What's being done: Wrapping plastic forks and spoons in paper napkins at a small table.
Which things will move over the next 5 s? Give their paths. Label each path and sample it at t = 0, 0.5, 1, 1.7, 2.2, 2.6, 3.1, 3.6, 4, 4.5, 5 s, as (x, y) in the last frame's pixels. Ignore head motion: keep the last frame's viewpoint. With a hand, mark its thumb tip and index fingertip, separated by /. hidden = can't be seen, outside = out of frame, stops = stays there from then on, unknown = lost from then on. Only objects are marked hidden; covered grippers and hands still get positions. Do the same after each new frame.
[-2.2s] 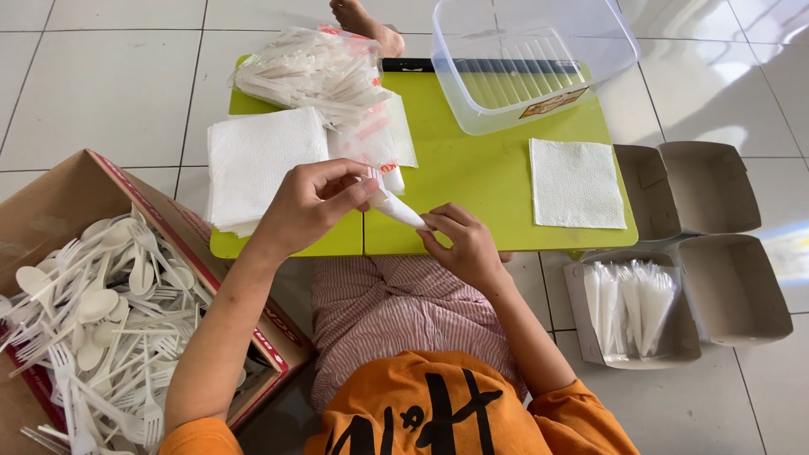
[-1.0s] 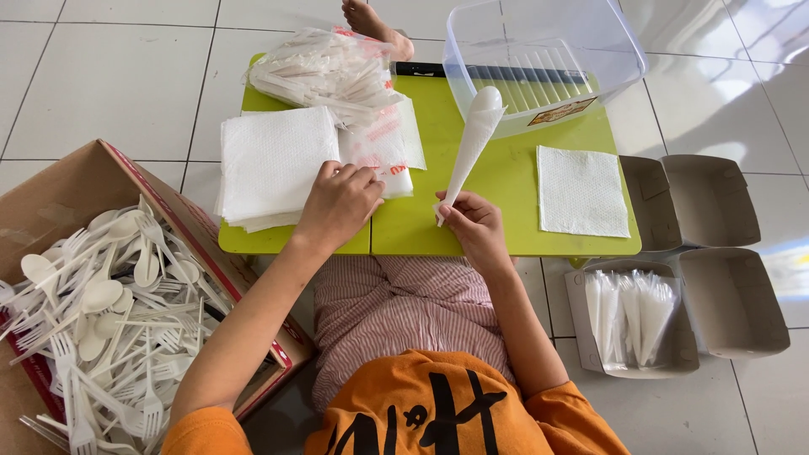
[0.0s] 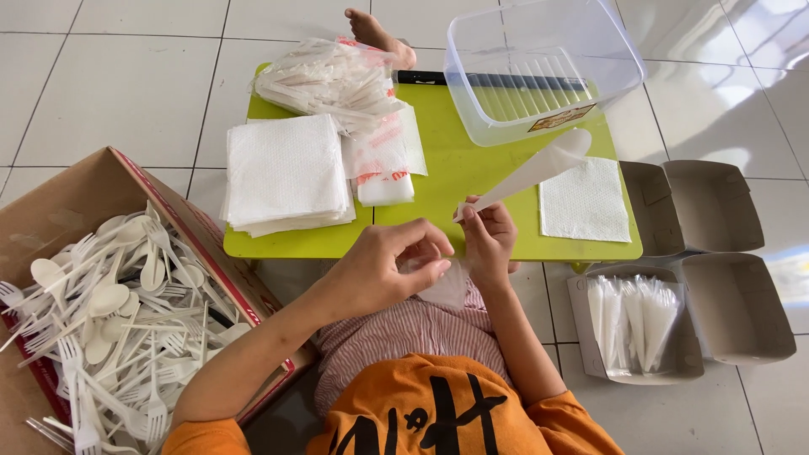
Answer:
napkin-wrapped cutlery roll: (531, 173) (549, 201) (524, 206) (528, 188) (523, 208) (516, 227) (514, 229) (497, 196) (487, 203) (452, 226) (417, 252)
small clear plastic bag: (440, 284) (423, 283) (422, 279) (421, 275) (418, 277) (429, 281) (427, 282) (422, 278) (426, 278) (426, 279) (427, 253)
left hand: (437, 268)/(445, 257) (445, 253)/(446, 245) (445, 250)/(445, 228) (443, 250)/(444, 212) (443, 250)/(442, 236) (444, 257)/(445, 242) (441, 256)/(444, 251) (431, 252)/(433, 243) (440, 246)/(440, 243) (440, 251)/(441, 243) (423, 213)/(417, 185)
right hand: (468, 213)/(471, 202) (462, 235)/(470, 222) (450, 234)/(461, 221) (457, 228)/(461, 218) (447, 238)/(453, 228) (452, 245)/(458, 239) (451, 259)/(451, 252) (466, 219)/(465, 174) (471, 218)/(480, 156) (480, 202)/(474, 174) (430, 238)/(455, 194)

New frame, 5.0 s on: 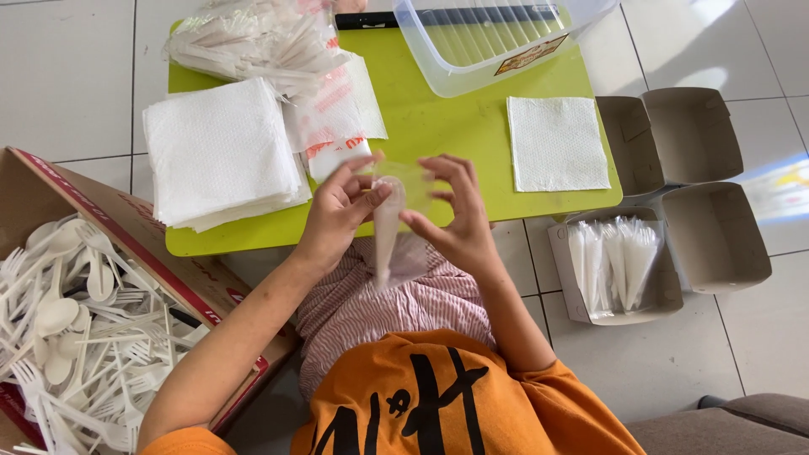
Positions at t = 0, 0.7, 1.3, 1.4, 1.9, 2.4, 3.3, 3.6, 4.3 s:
napkin-wrapped cutlery roll: (386, 227) outside (457, 49) (458, 50) (476, 45) stops
small clear plastic bag: (397, 227) outside (460, 49) (461, 50) (480, 40) (480, 40) (480, 40) (480, 40) hidden
white paper napkin: (557, 144) (557, 144) (557, 144) (557, 144) (555, 135) (440, 148) (439, 159) (439, 166) (439, 166)
left hand: (387, 185)/(379, 153) (449, 42)/(453, 3) (441, 70)/(433, 69) (442, 74)/(436, 65) (503, 224)/(513, 188) (422, 247)/(430, 210) (419, 238)/(422, 202) (401, 244)/(401, 205) (159, 379)/(145, 353)
right hand: (397, 211)/(421, 160) outside (465, 67)/(489, 56) (458, 53)/(488, 57) (508, 211)/(516, 181) (448, 227)/(450, 199) (459, 217)/(467, 204) (394, 221)/(401, 207) (130, 317)/(115, 319)

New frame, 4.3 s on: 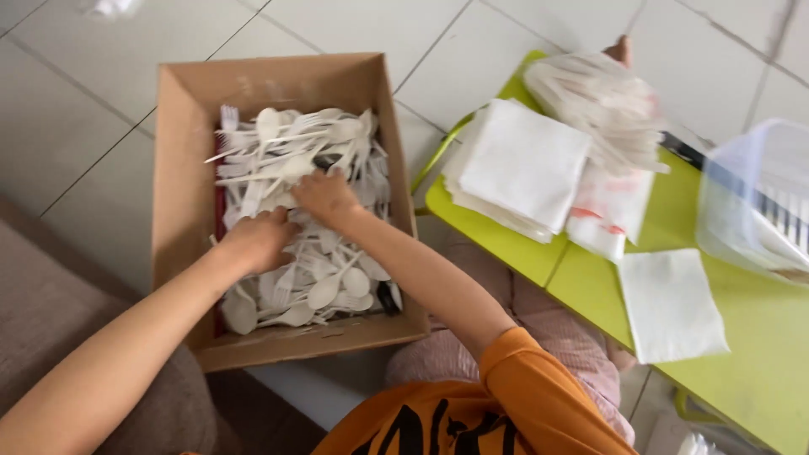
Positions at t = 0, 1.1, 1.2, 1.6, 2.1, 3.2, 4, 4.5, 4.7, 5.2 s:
clear plastic fork: hidden hidden hidden (291, 133) (296, 129) hidden (308, 125) (300, 127) (302, 126) (330, 132)
left hand: (288, 257)/(292, 230) (297, 235)/(316, 222) (315, 244)/(339, 236) (321, 244)/(329, 234) (289, 197)/(301, 199) (294, 218)/(299, 209) (347, 229)/(343, 227) (321, 227)/(330, 231) (321, 215)/(329, 224) (311, 200)/(319, 191)
right hand: (312, 200)/(301, 192) (323, 197)/(323, 190) (316, 195)/(318, 190) (306, 144)/(321, 157) (316, 172)/(306, 159) (312, 199)/(317, 188) (310, 175)/(300, 157) (306, 148)/(293, 142) (324, 122)/(308, 136) (343, 145)/(340, 97)

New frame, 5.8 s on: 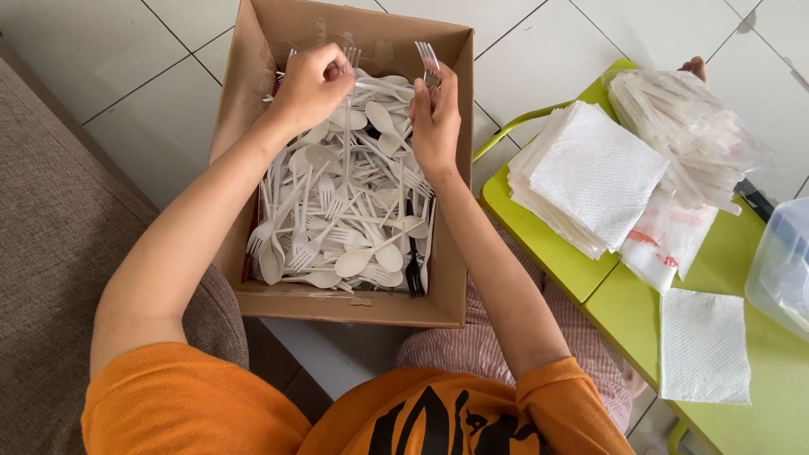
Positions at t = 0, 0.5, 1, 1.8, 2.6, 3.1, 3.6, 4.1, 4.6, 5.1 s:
clear plastic fork: (432, 81) (421, 80) (415, 77) (394, 106) (421, 99) (419, 101) (419, 105) stops
left hand: (348, 79)/(346, 82) (384, 179)/(380, 166) (373, 155)/(366, 155) (359, 169)/(365, 168) (394, 198)/(397, 186) (416, 204)/(403, 205) (420, 204)/(411, 201) (431, 209)/(414, 197) (425, 205)/(407, 209) (422, 176)/(410, 184)
right hand: (421, 86)/(425, 61) (416, 107)/(423, 68) (414, 101)/(415, 72) (405, 109)/(406, 105) (422, 95)/(423, 93) stops

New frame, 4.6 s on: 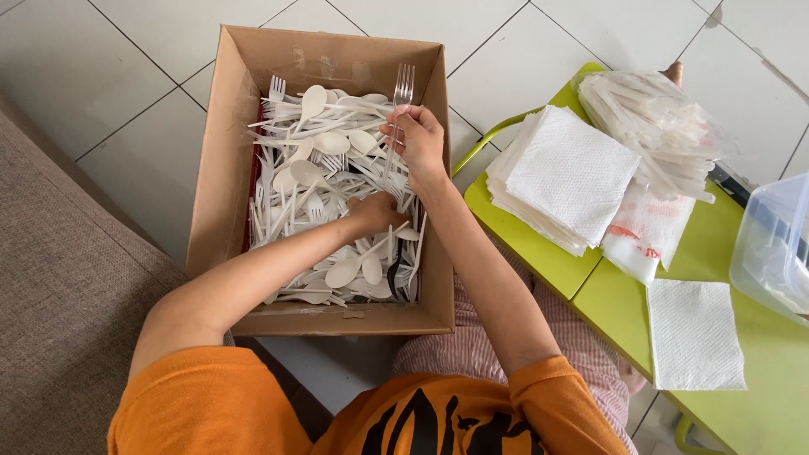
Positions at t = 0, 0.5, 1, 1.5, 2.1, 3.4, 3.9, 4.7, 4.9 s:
clear plastic fork: (397, 118) (396, 121) (407, 113) (409, 112) (415, 110) (414, 110) (414, 113) stops
black plastic fork: (394, 268) (394, 268) (394, 268) (394, 268) (352, 249) (344, 272) stops
left hand: (410, 217)/(393, 222) (404, 188)/(394, 197) (400, 195)/(396, 192) (401, 219)/(397, 209) (390, 228)/(389, 214) (394, 218)/(379, 213) (396, 211)/(401, 212) (404, 224)/(407, 224) (405, 220)/(409, 222)
right hand: (398, 113)/(398, 110) (397, 115)/(398, 112) (407, 112)/(407, 107) (410, 109)/(409, 106) (420, 102)/(419, 103) (418, 100)/(416, 103) (417, 103)/(415, 106) stops

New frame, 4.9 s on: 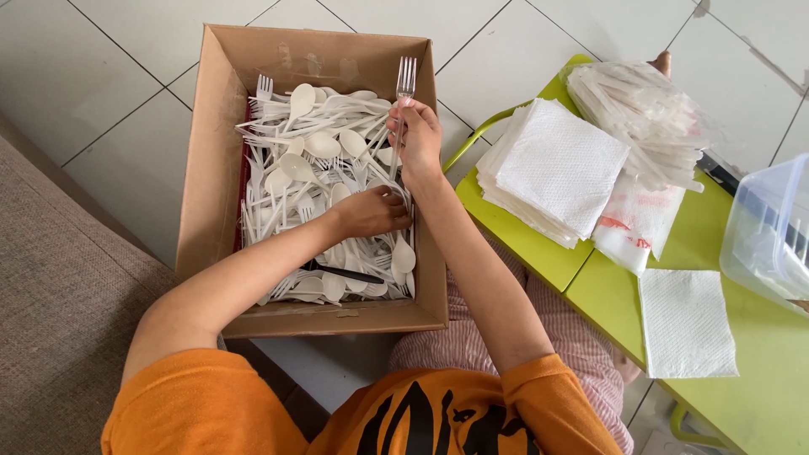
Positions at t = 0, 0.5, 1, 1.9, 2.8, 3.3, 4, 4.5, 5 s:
clear plastic fork: (401, 110) (401, 112) (399, 114) (409, 95) (344, 110) (440, 155) (644, 331) stops
clear plastic spoon: hidden hidden hidden (346, 145) (336, 103) (436, 150) (641, 329) stops
left hand: (398, 216)/(402, 218) (380, 200)/(377, 205) (391, 214)/(396, 216) (338, 144)/(348, 143) (323, 81)/(335, 77) (415, 116)/(440, 91) (626, 316)/(645, 322) (625, 316)/(633, 317) (624, 316)/(631, 321)
right hand: (403, 101)/(401, 104) (402, 103)/(402, 104) (399, 106)/(399, 104) (409, 100)/(404, 87) (354, 127)/(345, 113) (467, 199)/(449, 171) (665, 358)/(656, 336) (668, 357)/(670, 347) (666, 362)/(671, 358)

